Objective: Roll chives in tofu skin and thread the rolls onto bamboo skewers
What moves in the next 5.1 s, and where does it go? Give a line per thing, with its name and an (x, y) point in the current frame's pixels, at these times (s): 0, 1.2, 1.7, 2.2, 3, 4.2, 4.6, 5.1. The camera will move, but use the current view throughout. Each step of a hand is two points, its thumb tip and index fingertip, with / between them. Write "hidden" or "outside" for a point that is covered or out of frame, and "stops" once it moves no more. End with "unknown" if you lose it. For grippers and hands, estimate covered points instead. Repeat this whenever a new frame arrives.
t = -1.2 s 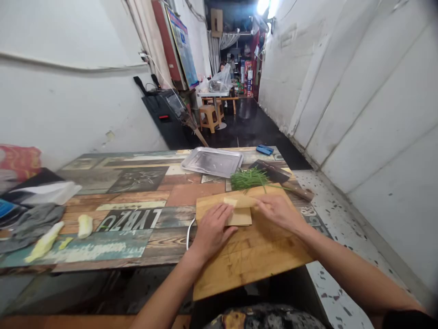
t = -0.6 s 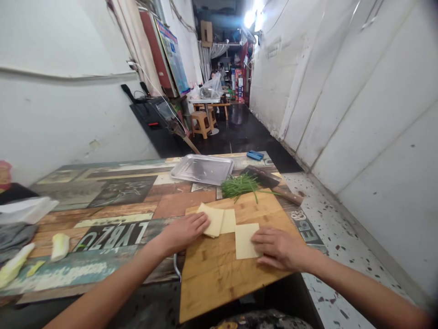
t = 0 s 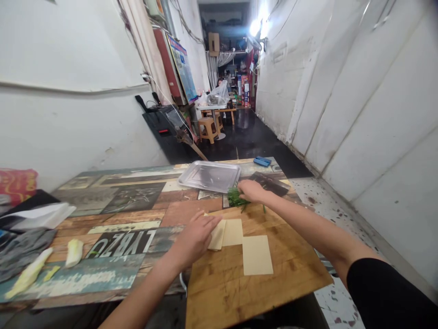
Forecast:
tofu skin sheet: (257, 255) (257, 255) (257, 255) (257, 255) (257, 255) (255, 247) stops
small bunch of chives: (234, 195) (244, 166) (246, 179) (249, 189) (240, 193) (257, 260) stops
left hand: (207, 230)/(222, 218) (242, 177)/(243, 169) (250, 181)/(245, 188) (246, 192)/(241, 198) (235, 186)/(240, 192) (254, 271)/(257, 263) (253, 273)/(253, 263) (254, 265)/(256, 256)
right hand: (241, 197)/(240, 194) (245, 169)/(248, 173) (247, 183)/(240, 173) (256, 188)/(258, 191) (235, 211)/(236, 209) (267, 271)/(260, 265) (265, 273)/(266, 272) (260, 261)/(266, 269)

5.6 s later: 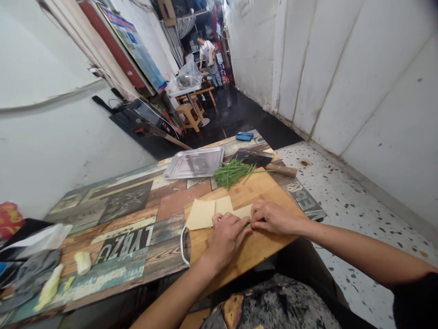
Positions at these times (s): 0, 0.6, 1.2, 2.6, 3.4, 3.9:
left hand: (250, 230)/(250, 222) (247, 224)/(249, 228) (248, 232)/(246, 232) (242, 223)/(244, 226) (243, 223)/(244, 218) (240, 215)/(241, 218)
right hand: (251, 227)/(253, 229) (251, 226)/(250, 225) (249, 230)/(254, 229) (252, 220)/(256, 225) (246, 218)/(257, 220) (244, 215)/(247, 216)

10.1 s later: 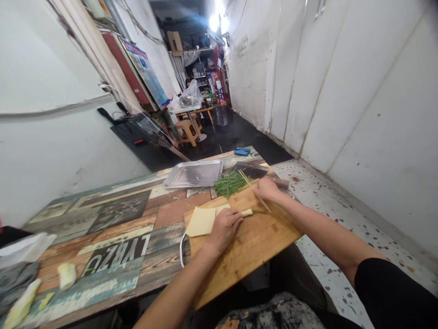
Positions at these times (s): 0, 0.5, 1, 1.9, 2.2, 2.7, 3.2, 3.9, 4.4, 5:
tofu skin sheet: (243, 214) (244, 213) (244, 212) (244, 212) (244, 212) (244, 211) (245, 211) (253, 198) stops
bamboo skewer: (263, 194) (266, 228) (264, 231) (262, 230) (262, 230) (260, 229) (257, 223) (268, 202) (276, 207) (276, 207)
left hand: (242, 217)/(244, 218) (243, 215)/(245, 218) (243, 214)/(245, 218) (242, 213)/(244, 218) (242, 213)/(244, 218) (242, 212)/(243, 219) (243, 215)/(244, 218) (253, 207)/(251, 203) (199, 236)/(198, 228) (197, 237)/(197, 228)
right hand: (258, 187)/(260, 190) (285, 249)/(273, 239) (282, 251)/(271, 242) (282, 252)/(270, 243) (280, 252)/(270, 243) (274, 248)/(265, 239) (265, 232)/(261, 230) (274, 206)/(276, 205) (213, 230)/(217, 229) (213, 221)/(211, 225)

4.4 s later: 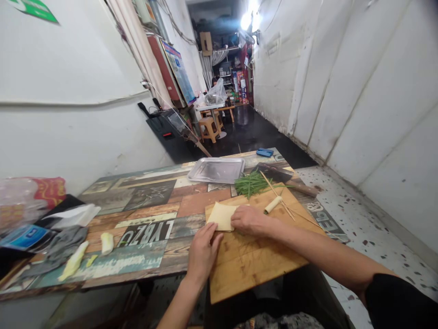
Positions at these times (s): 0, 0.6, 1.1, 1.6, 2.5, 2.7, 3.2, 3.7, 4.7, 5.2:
tofu skin sheet: (223, 217) (220, 215) (249, 240) (254, 243) (264, 247) stops
small bunch of chives: hidden hidden hidden (248, 182) (248, 163) (248, 163) (251, 169) (249, 175) (249, 171) (252, 175)
left hand: (218, 232)/(217, 224) (216, 233)/(216, 223) (241, 248)/(243, 229) unknown
right hand: (231, 228)/(235, 228) (232, 219)/(230, 223) (261, 245)/(263, 256) (256, 193)/(253, 189) (250, 165)/(261, 167) (249, 165)/(261, 167) (249, 170)/(252, 172) (253, 175)/(253, 177) (247, 168)/(250, 171) (251, 170)/(252, 170)

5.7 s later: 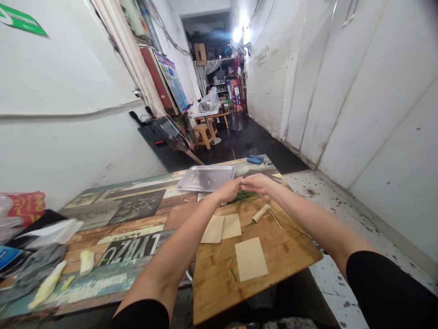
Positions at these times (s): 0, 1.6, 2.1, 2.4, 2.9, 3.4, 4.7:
tofu skin sheet: (250, 259) (248, 250) (248, 250) (249, 250) (247, 250) (247, 249) (243, 249)
small bunch of chives: (242, 187) (254, 264) (254, 265) (253, 263) (253, 262) (254, 259) hidden
left hand: (240, 187)/(248, 184) (249, 281)/(254, 267) (251, 274)/(252, 268) (249, 270)/(252, 266) (251, 265)/(252, 268) (250, 262)/(250, 267) (246, 264)/(248, 267)

